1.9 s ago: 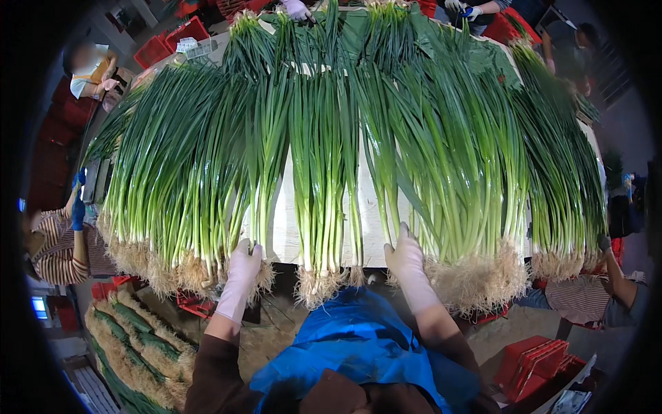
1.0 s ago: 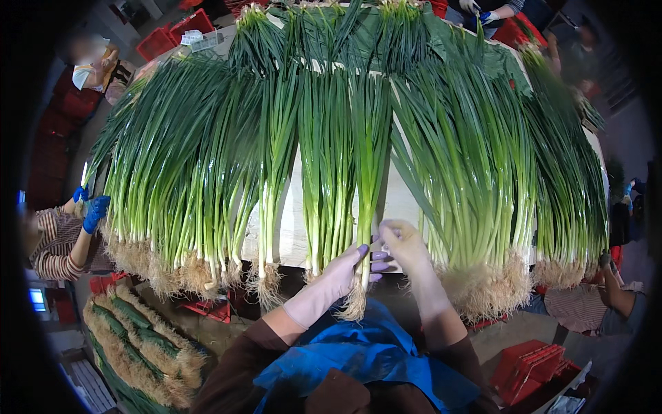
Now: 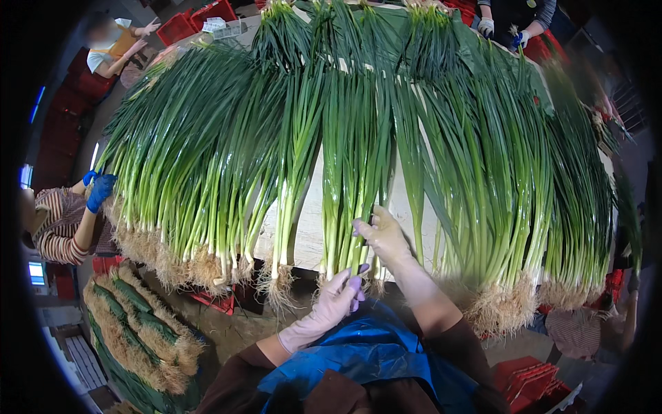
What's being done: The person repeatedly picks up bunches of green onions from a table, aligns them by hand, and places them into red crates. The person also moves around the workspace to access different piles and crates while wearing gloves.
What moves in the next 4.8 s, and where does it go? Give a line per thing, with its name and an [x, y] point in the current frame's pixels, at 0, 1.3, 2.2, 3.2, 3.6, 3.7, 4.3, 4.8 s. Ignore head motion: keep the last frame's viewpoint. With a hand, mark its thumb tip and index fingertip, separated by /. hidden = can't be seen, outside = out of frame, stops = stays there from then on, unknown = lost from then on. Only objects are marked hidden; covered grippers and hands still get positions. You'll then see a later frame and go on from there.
thick bunch of green onions: [343, 181] [343, 181] [343, 181] [343, 181] [343, 181] [343, 181] [364, 196] [352, 192]
single green onion: [367, 197] [334, 187] [383, 197] hidden hidden hidden hidden hidden
loose green onion leaves: hidden [334, 215] [395, 224] [438, 268] [539, 362] [527, 347] hidden hidden
left hand: [357, 280]/[364, 272] [329, 234]/[339, 235] [380, 276]/[382, 264] [368, 238]/[365, 239] [362, 232]/[355, 229] [355, 230]/[347, 229] [346, 262]/[334, 243] [339, 237]/[321, 228]
right hand: [358, 224]/[371, 208] [387, 296]/[374, 296] [373, 232]/[375, 227] [436, 322]/[430, 307] [524, 355]/[527, 348] [513, 342]/[512, 340] [553, 316]/[564, 303] [370, 254]/[384, 242]

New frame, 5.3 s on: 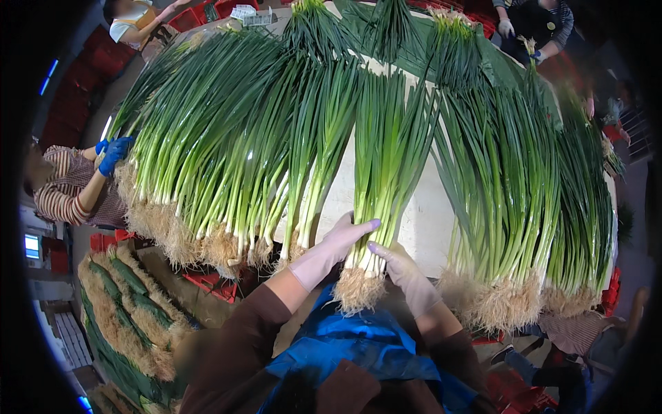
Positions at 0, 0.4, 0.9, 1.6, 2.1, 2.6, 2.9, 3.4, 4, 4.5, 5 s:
thick bunch of green onions: [383, 181] [382, 194] [371, 204] [346, 199] [377, 235] [327, 195] [206, 143] [216, 141] [223, 157] stops
slim bunch of green onions: [319, 160] [319, 160] [319, 160] [319, 160] [319, 160] [319, 160] [319, 160] [319, 160] [336, 169] [329, 162] [338, 162]
thin green onion: hidden hidden hidden hidden hidden hidden hidden hidden hidden [286, 173] [303, 182]
left hand: [379, 222]/[359, 218] [374, 267]/[370, 246] [342, 275]/[356, 269] [303, 277]/[326, 262] [357, 323]/[354, 279] [300, 293]/[300, 234] [220, 222]/[197, 183] [245, 207]/[232, 168] [242, 203]/[233, 166] [272, 215]/[268, 188] [288, 221]/[287, 207]
right hand: [369, 245]/[366, 235] [338, 287]/[353, 275] [362, 279]/[360, 280] [344, 219]/[336, 213] [403, 216]/[371, 211] [377, 167]/[353, 155] [236, 136]/[266, 129] [317, 165]/[344, 148] [322, 201]/[351, 173] [311, 200]/[347, 166] [323, 199]/[357, 167]

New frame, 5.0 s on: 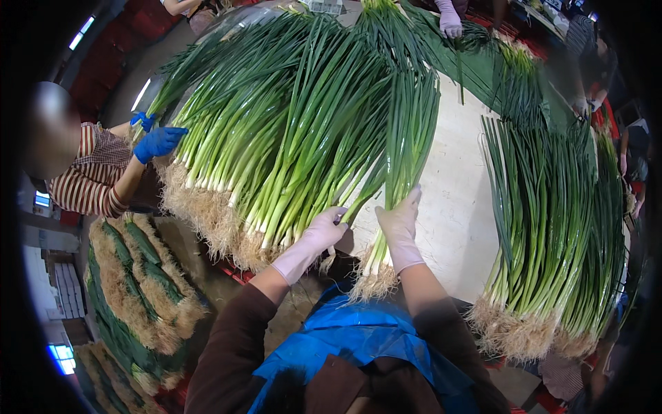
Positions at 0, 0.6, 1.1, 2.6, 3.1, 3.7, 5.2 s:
slim bunch of green onions: [403, 176] [414, 172] [413, 170] [419, 212] [403, 197] [397, 213] [403, 215]
thin green onion: [367, 189] [283, 163] [236, 94] hidden hidden hidden hidden
left hand: [346, 226]/[345, 211] [219, 225]/[218, 205] [212, 190]/[206, 168] [376, 295]/[393, 285] [390, 273]/[365, 230] [336, 288]/[342, 253] [339, 287]/[344, 261]
right hand: [385, 210]/[424, 186] [399, 212]/[430, 188] [398, 212]/[428, 188] [414, 239]/[395, 228] [384, 221]/[377, 224] [422, 216]/[436, 208] [440, 144]/[436, 140]

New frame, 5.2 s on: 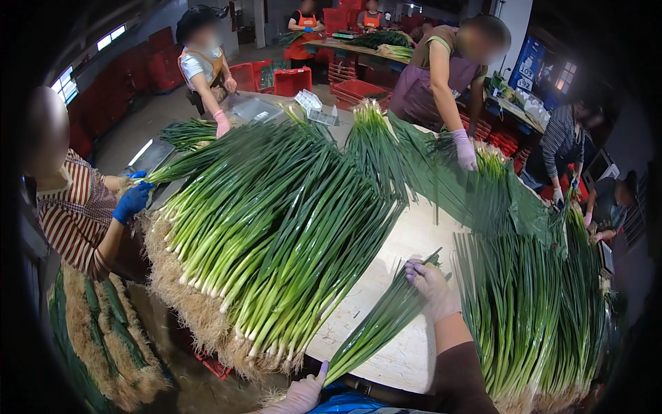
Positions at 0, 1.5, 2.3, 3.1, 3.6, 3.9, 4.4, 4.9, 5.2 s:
slim bunch of green onions: [378, 329] [377, 348] [346, 411] outside outside hidden hidden outside hidden
left hand: [317, 390]/[322, 368] outside/[327, 383] outside outside outside outside outside outside outside
right hand: [414, 264]/[410, 261] [409, 399]/[390, 388] [379, 404]/[344, 376] outside unknown

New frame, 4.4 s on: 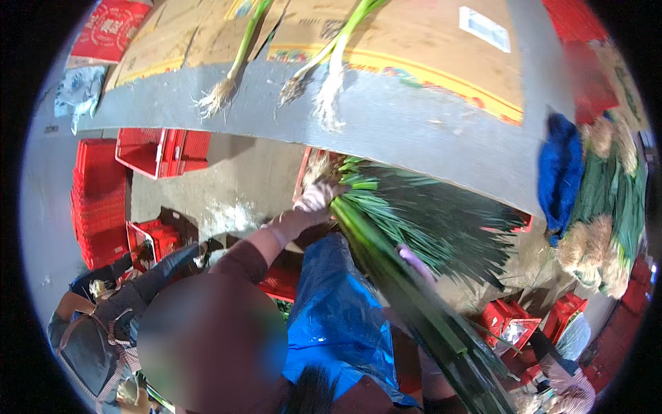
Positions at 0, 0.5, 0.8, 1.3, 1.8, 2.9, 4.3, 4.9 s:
slim bunch of green onions: [398, 274] [441, 216] hidden hidden hidden hidden hidden hidden
left hand: [339, 204]/[350, 188] [364, 160]/[361, 148] [371, 166]/[364, 154] [378, 142]/[368, 125] [443, 234]/[466, 215] outside outside outside
right hand: [380, 318]/[407, 254] [378, 171]/[400, 142] [395, 148]/[410, 133] [408, 311]/[428, 295] [391, 394]/[404, 383] outside outside outside

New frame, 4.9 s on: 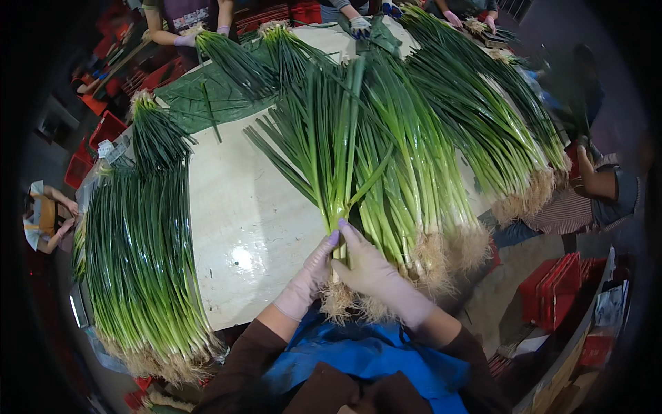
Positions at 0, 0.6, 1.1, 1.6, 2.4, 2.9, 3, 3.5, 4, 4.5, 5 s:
large bunch of green onions: [336, 186] [324, 194] [303, 205] [263, 211] [257, 222] [249, 223] [250, 222] [242, 226] [244, 227] [242, 237] [247, 237]
left hand: [337, 232]/[350, 229] [324, 237]/[342, 235] [297, 246]/[326, 241] [283, 278]/[287, 246] [266, 271]/[263, 268] [253, 277]/[251, 269] [252, 278]/[250, 269] [253, 274]/[252, 268] [231, 275]/[249, 274] [247, 274]/[256, 268] [261, 284]/[260, 272]
right hand: [340, 258]/[349, 219] [324, 272]/[344, 237] [352, 227]/[342, 224] [260, 210]/[275, 185] [276, 229]/[289, 219] [262, 237]/[267, 233] [267, 239]/[276, 233] [257, 255]/[258, 249] [262, 246]/[270, 249] [253, 281]/[261, 273] [266, 239]/[267, 241]

